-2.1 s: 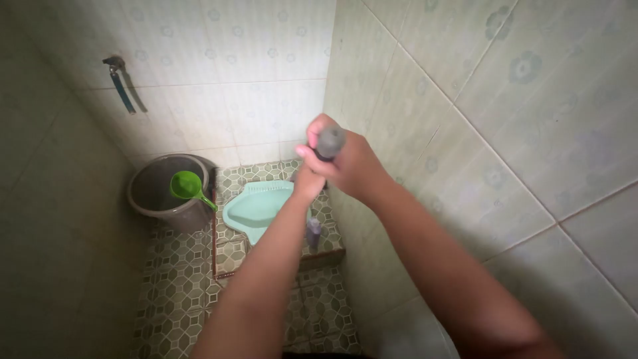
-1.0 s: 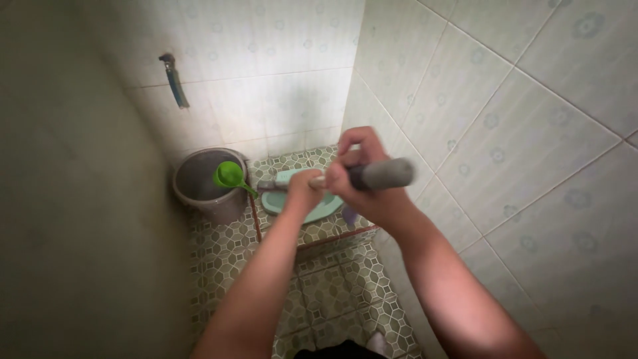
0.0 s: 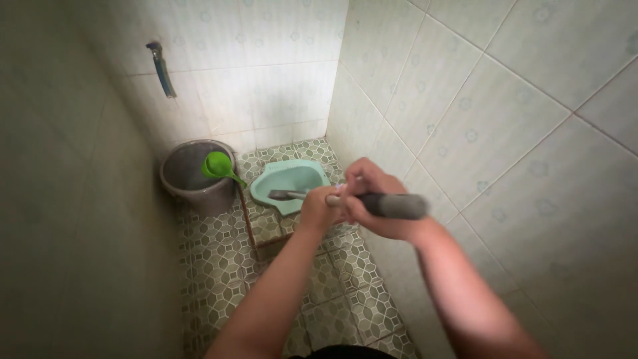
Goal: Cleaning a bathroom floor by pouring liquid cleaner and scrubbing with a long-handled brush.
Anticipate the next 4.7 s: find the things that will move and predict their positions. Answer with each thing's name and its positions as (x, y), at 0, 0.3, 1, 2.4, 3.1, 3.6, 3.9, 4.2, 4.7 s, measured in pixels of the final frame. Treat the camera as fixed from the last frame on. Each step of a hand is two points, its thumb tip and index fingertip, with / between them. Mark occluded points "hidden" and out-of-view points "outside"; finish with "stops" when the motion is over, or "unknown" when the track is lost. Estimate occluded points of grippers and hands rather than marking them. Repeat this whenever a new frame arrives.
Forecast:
long-handled grey floor brush: (332, 200) (330, 217) (407, 250) (359, 316) (406, 323) (406, 356) outside outside outside
left hand: (345, 186)/(343, 199) (333, 198)/(329, 211) (413, 230)/(402, 243) (356, 308)/(353, 305) (411, 340)/(411, 329) (394, 343)/(396, 331) outside outside outside
right hand: (346, 201)/(349, 186) (371, 211)/(379, 203) (490, 262)/(509, 249) outside outside outside outside outside unknown

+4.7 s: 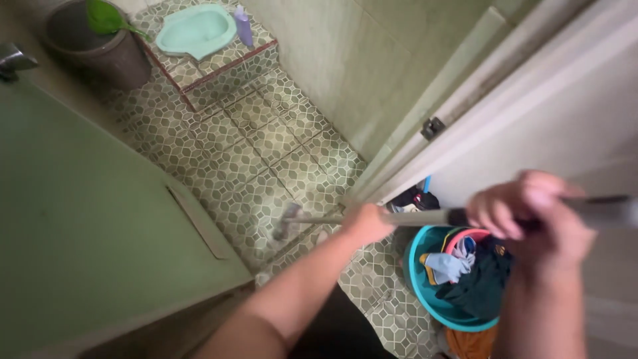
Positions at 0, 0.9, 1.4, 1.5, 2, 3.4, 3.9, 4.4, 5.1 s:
long-handled grey floor brush: (394, 218) (371, 237) (372, 242) (372, 247) (357, 293) outside outside outside outside
left hand: (392, 221)/(382, 226) (374, 229)/(362, 227) (361, 234)/(360, 226) (362, 238)/(360, 226) (344, 266)/(343, 257) outside outside outside outside
right hand: (537, 196)/(531, 224) (416, 287)/(424, 301) (417, 281)/(423, 290) (439, 285)/(448, 307) outside outside outside outside outside

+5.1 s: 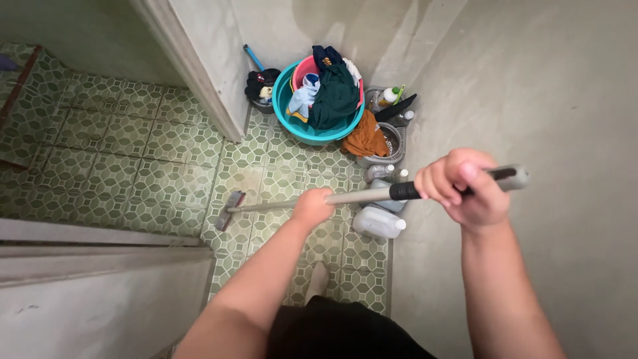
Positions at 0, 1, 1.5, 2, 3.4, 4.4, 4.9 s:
long-handled grey floor brush: (341, 198) outside (337, 333) outside outside outside outside
left hand: (333, 202)/(332, 204) (399, 344)/(399, 339) (346, 297)/(344, 285) (365, 352)/(362, 349) outside outside outside
right hand: (471, 168)/(469, 189) outside outside outside outside outside outside

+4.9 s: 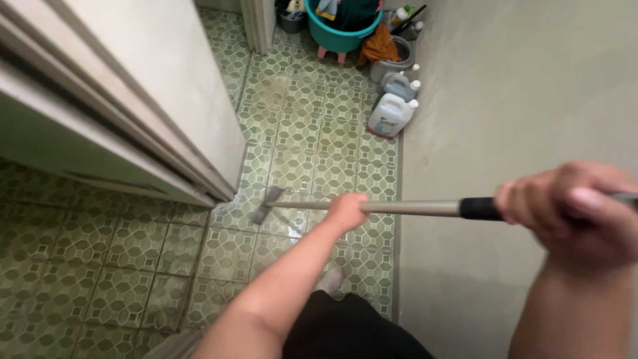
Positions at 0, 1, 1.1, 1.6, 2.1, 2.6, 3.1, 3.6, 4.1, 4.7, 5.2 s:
long-handled grey floor brush: (379, 206) (290, 272) (299, 277) (309, 279) (412, 297) (361, 293) (370, 282) (377, 299) outside outside (373, 313)
left hand: (368, 210)/(365, 209) (295, 255)/(296, 254) (303, 260)/(301, 260) (302, 256)/(301, 255) (393, 268)/(391, 266) (348, 252)/(339, 258) (387, 254)/(365, 254) (380, 284)/(379, 267) outside (455, 348)/(438, 343) (386, 284)/(369, 287)
right hand: (583, 192)/(576, 215) outside/(450, 342) outside (515, 340)/(475, 350) outside outside outside outside outside outside outside

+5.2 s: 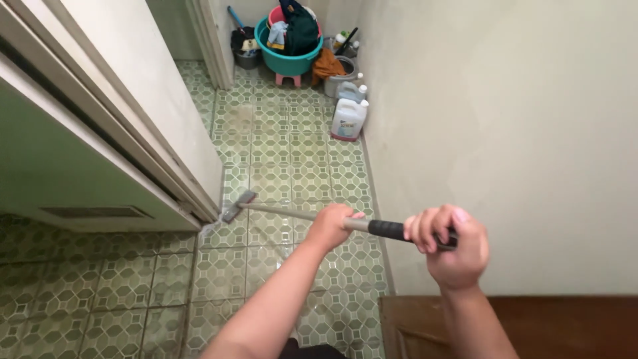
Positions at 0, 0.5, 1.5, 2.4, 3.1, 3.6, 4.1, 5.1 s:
long-handled grey floor brush: (351, 223) (296, 186) (353, 291) outside (241, 355) (117, 333) outside outside
left hand: (364, 216)/(350, 225) (306, 184)/(301, 188) (355, 274)/(349, 264) (337, 330)/(335, 324) (258, 299)/(253, 309) (161, 294)/(152, 303) (69, 270)/(59, 283) outside
right hand: (463, 216)/(450, 241) (333, 183)/(327, 207) outside outside outside outside outside outside

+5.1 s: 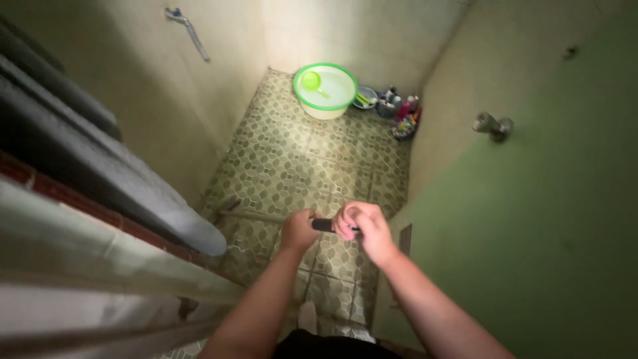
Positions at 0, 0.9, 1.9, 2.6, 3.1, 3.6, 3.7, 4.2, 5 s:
long-handled grey floor brush: (304, 223) (245, 149) (265, 64) outside outside (310, 40) (316, 35) (333, 67) (292, 13)
left hand: (321, 218)/(316, 219) (252, 166)/(248, 168) (263, 99)/(263, 98) (304, 9)/(301, 14) outside (293, 80)/(297, 84) (298, 78)/(307, 82) (318, 111)/(322, 114) (280, 48)/(277, 51)
right hand: (350, 215)/(354, 229) (257, 100)/(269, 116) outside outside outside outside outside outside outside

